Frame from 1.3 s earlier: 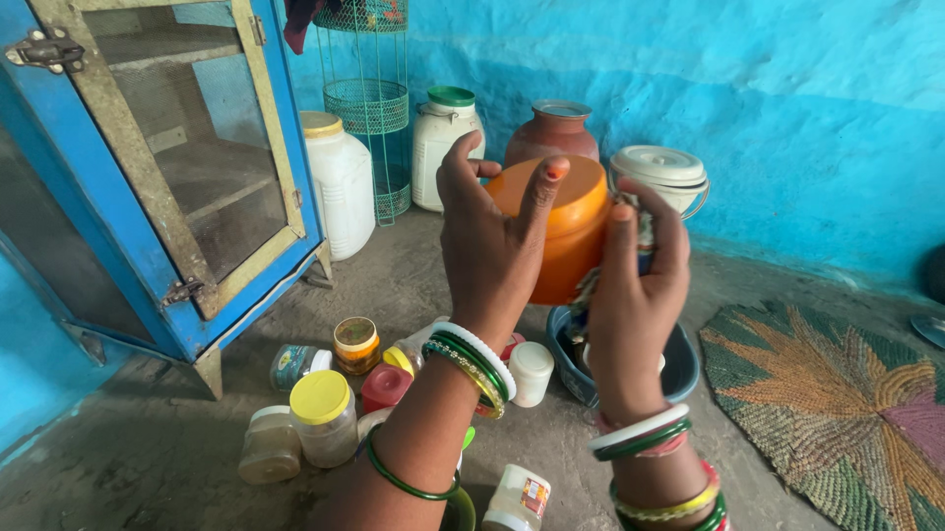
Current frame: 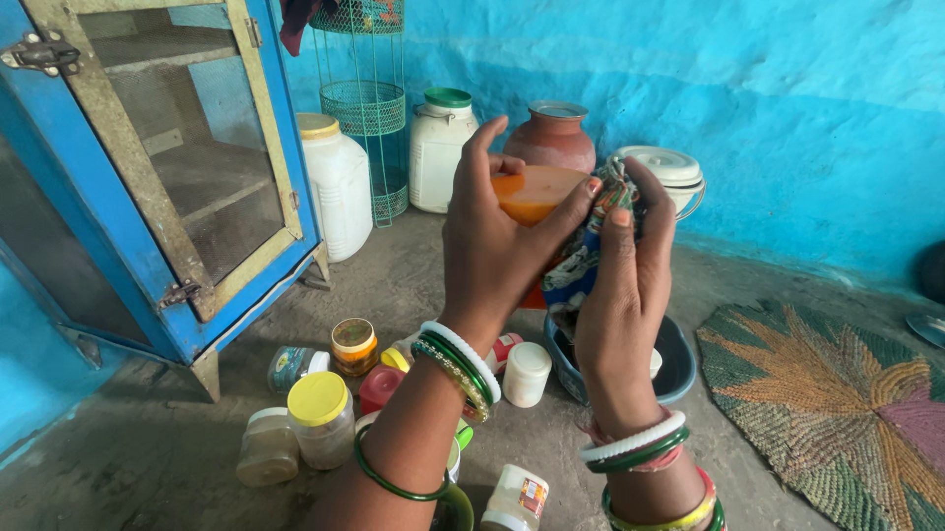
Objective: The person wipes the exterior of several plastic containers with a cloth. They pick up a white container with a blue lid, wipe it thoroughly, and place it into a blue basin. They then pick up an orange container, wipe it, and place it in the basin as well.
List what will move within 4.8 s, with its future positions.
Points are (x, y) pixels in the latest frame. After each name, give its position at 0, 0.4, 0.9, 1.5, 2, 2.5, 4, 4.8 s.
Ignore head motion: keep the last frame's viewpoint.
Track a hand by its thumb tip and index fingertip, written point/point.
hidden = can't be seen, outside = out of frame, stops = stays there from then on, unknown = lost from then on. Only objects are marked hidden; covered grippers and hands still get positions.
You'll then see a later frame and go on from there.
orange plastic container: (542, 229) (585, 271) (574, 260) (589, 274) (592, 278) (594, 266) (607, 252) (608, 221)
patterned cloth: (588, 245) (653, 237) (632, 240) (651, 242) (663, 234) (657, 227) (679, 276) (663, 256)
left hand: (594, 196)/(496, 121) (628, 230)/(576, 129) (623, 221)/(564, 134) (633, 233)/(578, 147) (634, 243)/(545, 119) (664, 255)/(557, 121) (627, 221)/(555, 108) (566, 161)/(580, 147)
right hand: (625, 211)/(626, 166) (679, 192)/(655, 171) (670, 190)/(650, 173) (671, 197)/(642, 183) (688, 195)/(666, 173) (703, 191)/(682, 177) (681, 200)/(634, 182) (709, 196)/(680, 183)

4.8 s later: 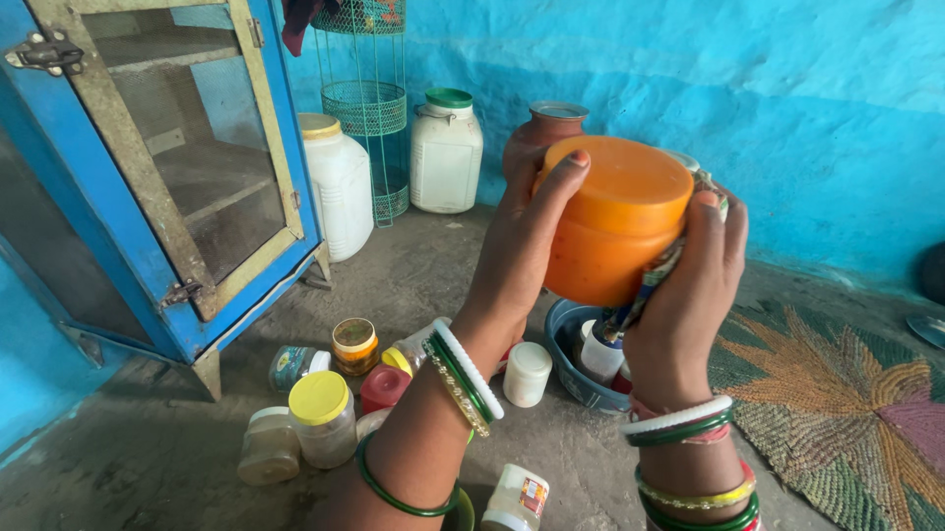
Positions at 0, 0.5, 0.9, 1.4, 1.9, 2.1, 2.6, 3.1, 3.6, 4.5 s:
orange plastic container: (613, 221) (614, 251) (575, 221) (615, 255) (625, 244) (649, 240) (634, 255) (617, 223) (637, 254) (614, 238)
patterned cloth: (667, 257) (694, 260) (628, 254) (689, 273) (696, 241) (726, 197) (712, 218) (691, 228) (693, 185) (698, 232)
left hand: (571, 161)/(584, 146) (539, 174)/(575, 176) (517, 166)/(547, 166) (558, 180)/(587, 189) (595, 164)/(597, 195) (701, 280)/(634, 176) (653, 279)/(624, 178) (655, 260)/(594, 147) (646, 282)/(622, 162) (586, 190)/(604, 178)
right hand: (714, 196)/(684, 183) (703, 199)/(665, 178) (671, 203)/(658, 180) (702, 191)/(663, 175) (732, 196)/(707, 191) (759, 189)/(738, 190) (730, 187)/(699, 172) (723, 196)/(701, 185) (708, 187)/(662, 171) (728, 195)/(692, 187)

